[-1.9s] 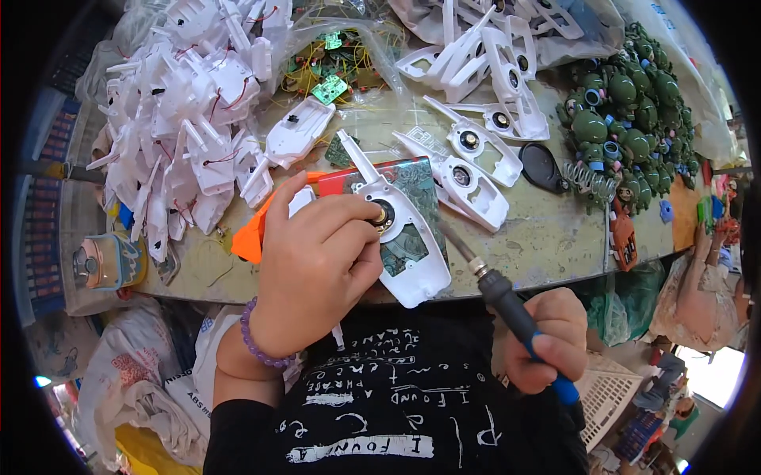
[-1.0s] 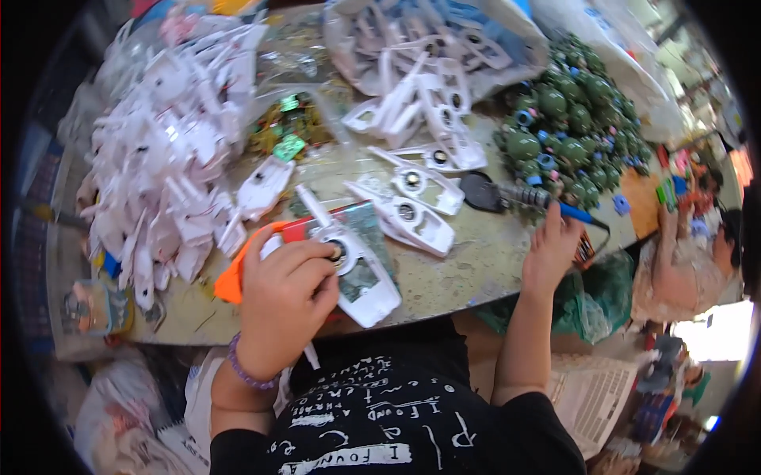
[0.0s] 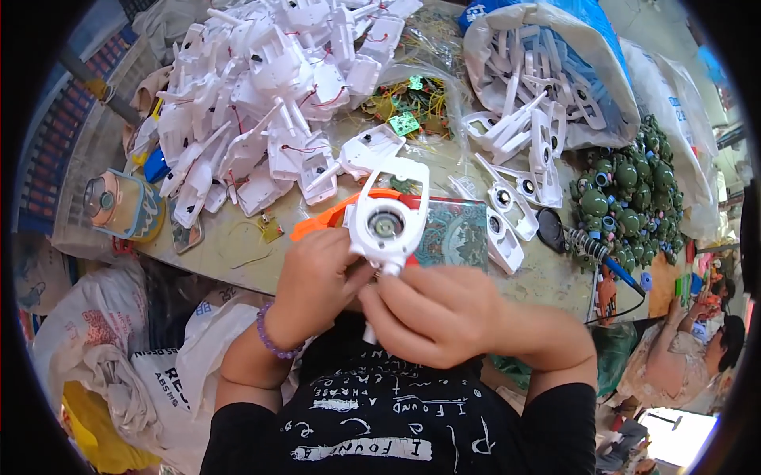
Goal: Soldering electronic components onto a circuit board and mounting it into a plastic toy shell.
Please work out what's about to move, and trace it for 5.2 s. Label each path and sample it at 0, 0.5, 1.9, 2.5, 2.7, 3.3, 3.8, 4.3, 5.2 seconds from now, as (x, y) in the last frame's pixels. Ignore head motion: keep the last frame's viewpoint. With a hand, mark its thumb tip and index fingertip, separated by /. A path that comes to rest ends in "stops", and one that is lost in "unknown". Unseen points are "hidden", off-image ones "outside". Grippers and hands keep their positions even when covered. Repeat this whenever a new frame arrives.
white toy front shell with speaker: (389, 217) (392, 229) (388, 234) (382, 244) (370, 247) (368, 252) (272, 358) hidden hidden
white toy back shell with red wires: (358, 232) (358, 232) (358, 232) (354, 245) (357, 251) (362, 257) (272, 362) hidden hidden
small circuit board with yellow wires: (385, 274) (366, 276) (357, 266) hidden hidden hidden hidden hidden hidden
left hand: (372, 269)/(365, 256) (352, 287)/(356, 254) (349, 293)/(358, 279) (354, 296)/(356, 284) (341, 299)/(344, 288) (381, 312)/(403, 316) (307, 392)/(316, 401) (225, 358)/(222, 368) (273, 131)/(282, 128)
right hand: (387, 304)/(374, 291) (407, 304)/(406, 298) (408, 314)/(408, 301) (406, 321)/(403, 314) (386, 329)/(384, 317) (384, 364)/(389, 323) (426, 386)/(420, 350) (412, 369)/(411, 351) (459, 328)/(466, 317)

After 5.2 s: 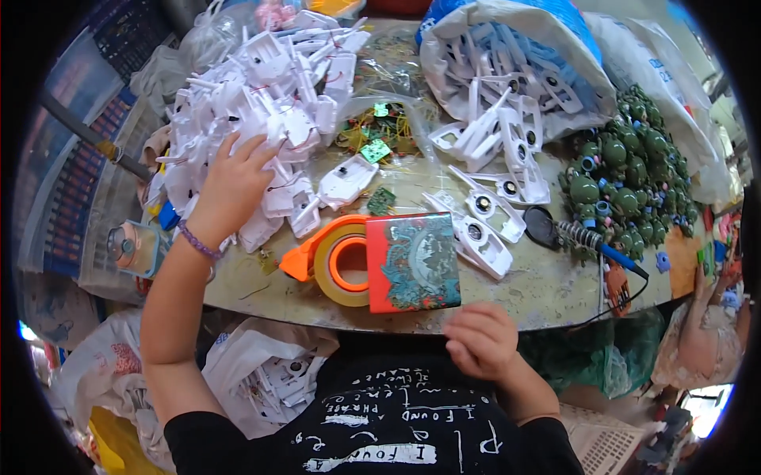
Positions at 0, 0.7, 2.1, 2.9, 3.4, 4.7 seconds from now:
blue and black soldering iron: (598, 246) (598, 246) (598, 246) (598, 246) (598, 246) (496, 338)
white toy back shell with red wires: (257, 128) (336, 262) (353, 294) stops
small green circuit board with yellow wires: (380, 201) (382, 201) (390, 187) (406, 227) (414, 243) (414, 246)
left hand: (259, 178)/(266, 174) (340, 334)/(337, 338) (384, 197)/(400, 163) (369, 239)/(365, 218) (384, 266)/(386, 258) (383, 265)/(385, 260)
right hand: (443, 340)/(447, 328) (395, 197)/(395, 184) (419, 210)/(396, 180) (425, 226)/(421, 203) (460, 247)/(463, 226) (539, 398)/(534, 363)

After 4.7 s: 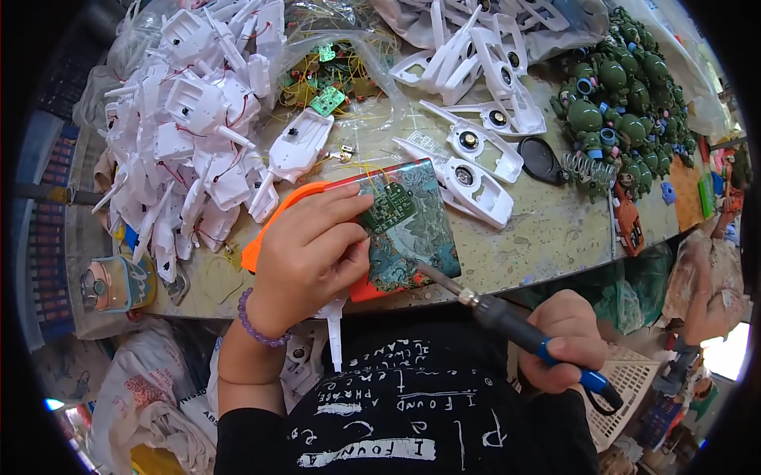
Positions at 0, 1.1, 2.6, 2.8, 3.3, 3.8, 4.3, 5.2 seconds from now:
blue and black soldering iron: (509, 323) (451, 317) (476, 314) (506, 303) (533, 278) (467, 161) (451, 158) (473, 303)
left hand: (355, 239)/(354, 234) (364, 249)/(359, 237) (362, 251)/(363, 235) (344, 254)/(356, 231) (348, 239)/(346, 229) (365, 236)/(362, 231) (359, 243)/(355, 235) unknown
right hand: (566, 387)/(556, 341) (463, 389)/(485, 354) (481, 387)/(503, 351) (525, 372)/(529, 332) (567, 329)/(563, 292) (535, 192)/(496, 168) (527, 191)/(483, 165) (495, 359)/(501, 330)

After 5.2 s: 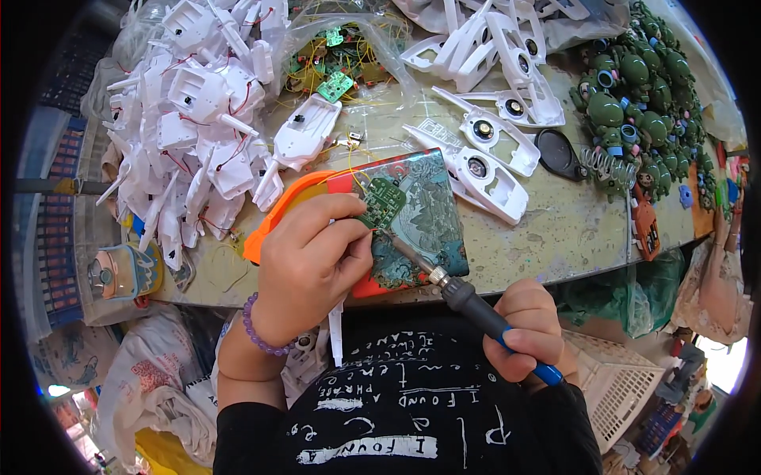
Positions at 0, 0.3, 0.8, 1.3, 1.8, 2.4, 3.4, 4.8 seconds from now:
blue and black soldering iron: (478, 312) (475, 311) (472, 313) (483, 317) (561, 284) (487, 314) hidden (635, 185)
right hand: (499, 366)/(508, 335) (493, 360)/(502, 334) (500, 379)/(497, 339) (490, 381)/(502, 350) (599, 333)/(583, 300) (516, 367)/(512, 325) unknown

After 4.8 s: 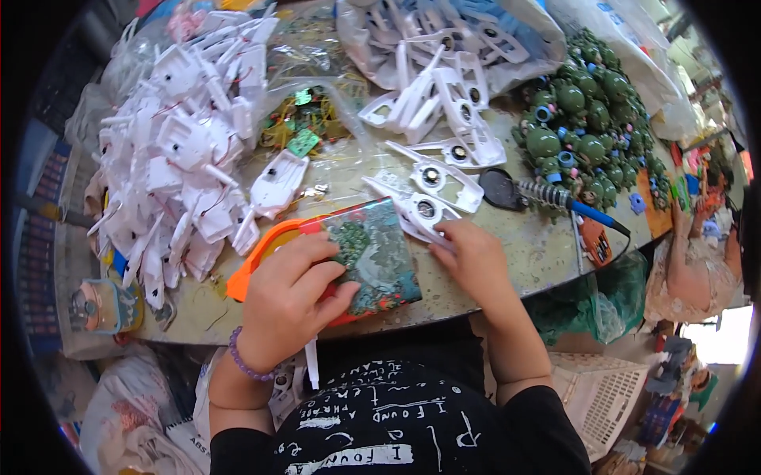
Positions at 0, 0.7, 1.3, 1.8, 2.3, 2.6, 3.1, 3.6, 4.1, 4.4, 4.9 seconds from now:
small green circuit board with yellow wires: (347, 245) (295, 240) (283, 273) (295, 262) (279, 269) (286, 266) (301, 282) (300, 283) hidden hidden hidden
white toy front shell with speaker: (430, 217) (448, 241) (360, 261) (357, 266) (357, 266) (357, 266) (357, 266) (357, 266) (352, 253) (356, 275) (373, 271)
left hand: (341, 283)/(331, 268) (299, 264)/(288, 200) (282, 302)/(275, 236) (291, 294)/(281, 235) (285, 297)/(273, 240) (292, 293)/(275, 234) (296, 263)/(299, 244) (295, 258)/(301, 239) (210, 228)/(210, 217) (304, 276)/(303, 266) (343, 272)/(341, 268)
right hand: (433, 247)/(439, 226) (469, 206)/(454, 193) (324, 238)/(270, 199) (341, 247)/(305, 245) (359, 263)/(337, 253) (350, 262)/(331, 250) (315, 261)/(305, 249) (315, 249)/(306, 230) (366, 294)/(364, 274) (396, 286)/(391, 275) (400, 271)/(401, 263)

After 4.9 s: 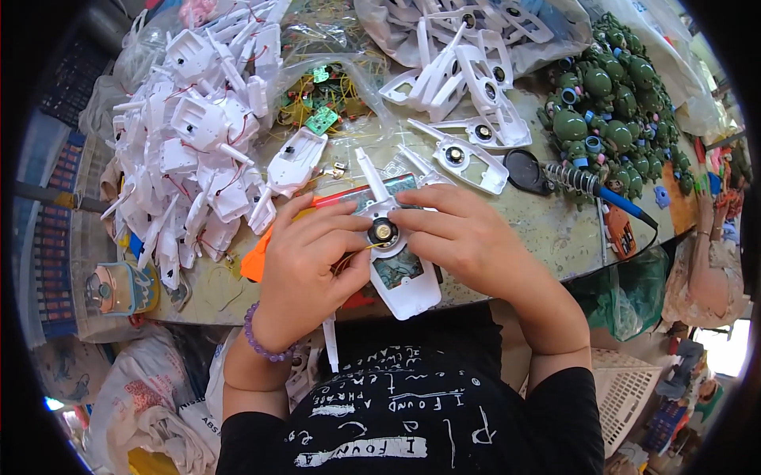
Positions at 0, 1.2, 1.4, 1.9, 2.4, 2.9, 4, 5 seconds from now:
blue and black soldering iron: (598, 190) (598, 190) (598, 190) (598, 190) (600, 192) (652, 280) (462, 318) (456, 324)
left hand: (363, 252)/(360, 247) (358, 267)/(362, 256) (353, 268)/(355, 260) (362, 272)/(363, 262) (350, 268)/(353, 259) (358, 258)/(354, 253) (359, 258)/(359, 256) (360, 259)/(360, 259)
right hand: (423, 252)/(423, 243) (399, 251)/(397, 231) (386, 236)/(382, 217) (449, 208)/(444, 191) (609, 194)/(607, 186) (668, 301)/(668, 287) (468, 364)/(485, 339) (463, 377)/(478, 350)

